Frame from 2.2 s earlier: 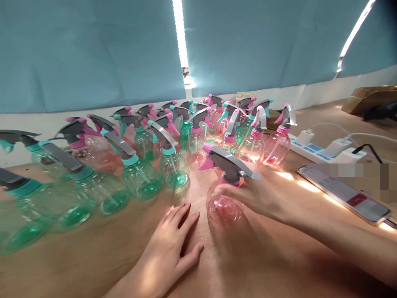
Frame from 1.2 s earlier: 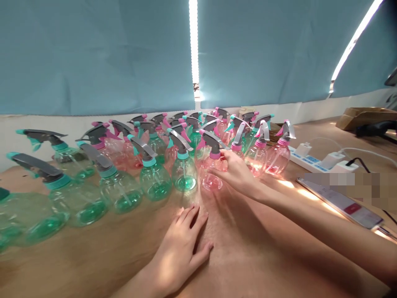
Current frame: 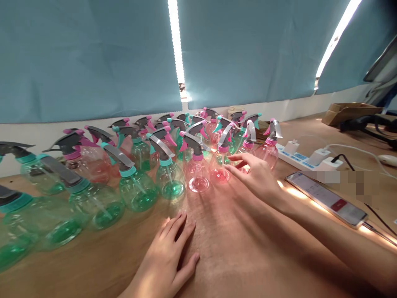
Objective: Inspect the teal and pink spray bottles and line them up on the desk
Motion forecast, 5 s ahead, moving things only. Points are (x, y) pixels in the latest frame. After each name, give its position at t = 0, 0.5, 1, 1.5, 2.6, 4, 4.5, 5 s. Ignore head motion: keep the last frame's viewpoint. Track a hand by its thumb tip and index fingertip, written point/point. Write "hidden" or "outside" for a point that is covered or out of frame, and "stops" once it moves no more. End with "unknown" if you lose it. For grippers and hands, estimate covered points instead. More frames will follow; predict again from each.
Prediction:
pink spray bottle: (221, 160) (223, 160) (227, 164) (235, 171) (241, 198) (212, 239) hidden hidden
left hand: (193, 251)/(197, 223) (195, 245)/(197, 220) (218, 219)/(218, 205) (220, 210)/(218, 194) (222, 219)/(212, 193) (228, 268)/(213, 209) (206, 193)/(212, 198) (207, 190)/(212, 194)
right hand: (225, 166)/(228, 160) (214, 155)/(225, 151) (219, 160)/(227, 156) (230, 169)/(236, 164) (242, 201)/(234, 188) (200, 203)/(200, 201) unknown

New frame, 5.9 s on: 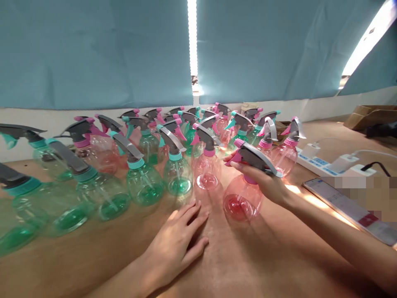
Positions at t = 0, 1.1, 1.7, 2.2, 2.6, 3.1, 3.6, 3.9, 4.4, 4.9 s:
pink spray bottle: (244, 191) (242, 193) (242, 193) (236, 199) (236, 199) (238, 198) (238, 198) (242, 199) (244, 199) (243, 196)
right hand: (233, 164)/(227, 148) (234, 163)/(229, 162) (234, 165)/(226, 161) (226, 172)/(219, 167) (228, 173)/(219, 160) (229, 173)/(225, 169) (228, 171)/(220, 167) (229, 169)/(227, 171) (235, 165)/(232, 173) (234, 167)/(226, 165)

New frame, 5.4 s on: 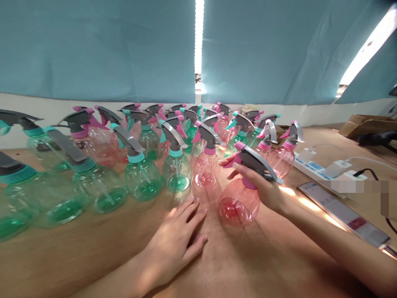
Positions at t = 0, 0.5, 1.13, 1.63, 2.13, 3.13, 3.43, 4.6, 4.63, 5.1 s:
pink spray bottle: (241, 195) (242, 196) (239, 208) hidden hidden (240, 207) (238, 208) (240, 208) stops
right hand: (234, 165)/(224, 163) (233, 169)/(226, 162) (226, 193)/(217, 168) unknown

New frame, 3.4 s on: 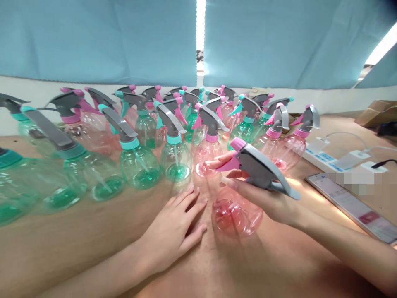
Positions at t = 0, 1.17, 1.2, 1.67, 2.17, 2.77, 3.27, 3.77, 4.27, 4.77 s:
right hand: (225, 181)/(214, 152) (227, 180)/(218, 164) (228, 180)/(218, 164) (235, 186)/(235, 180) (237, 185)/(228, 177) (232, 177)/(221, 160) (232, 175)/(221, 164) (232, 175)/(221, 167) (229, 175)/(229, 177) (232, 177)/(222, 168)

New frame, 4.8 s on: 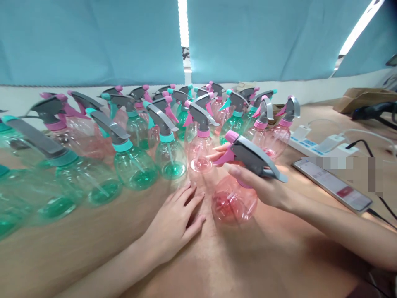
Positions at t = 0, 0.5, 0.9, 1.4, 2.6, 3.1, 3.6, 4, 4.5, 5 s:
pink spray bottle: (238, 191) (241, 191) (248, 168) (232, 147) (230, 139) stops
pink spray bottle: (257, 137) (257, 137) (257, 137) (257, 137) (257, 137) (256, 138) (253, 169) (217, 206) (218, 217) (211, 214)
left hand: (202, 216)/(204, 195) (203, 212)/(204, 193) (202, 210)/(202, 194) (202, 209)/(201, 193) (201, 210)/(204, 196) (209, 215)/(213, 203) (209, 215)/(211, 200) (219, 227)/(207, 182) (223, 239)/(218, 195) (214, 248)/(205, 199)
right hand: (224, 167)/(215, 160) (229, 211)/(233, 180) (241, 177)/(247, 156) (228, 150)/(234, 135) (260, 132)/(266, 127) (250, 131)/(259, 127) (255, 168)/(248, 150) (236, 216)/(210, 186) (202, 213)/(189, 181) (196, 190)/(180, 183)

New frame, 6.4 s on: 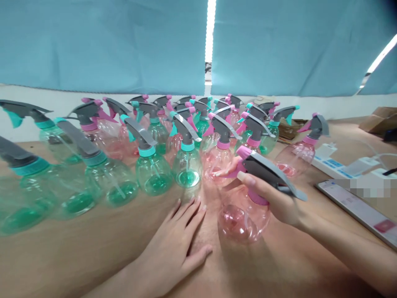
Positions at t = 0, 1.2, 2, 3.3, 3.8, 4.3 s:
right hand: (238, 176)/(237, 190) (237, 178)/(224, 173) (239, 178)/(241, 192) (243, 175)/(232, 179) (240, 177)/(227, 169) (239, 179)/(226, 166)

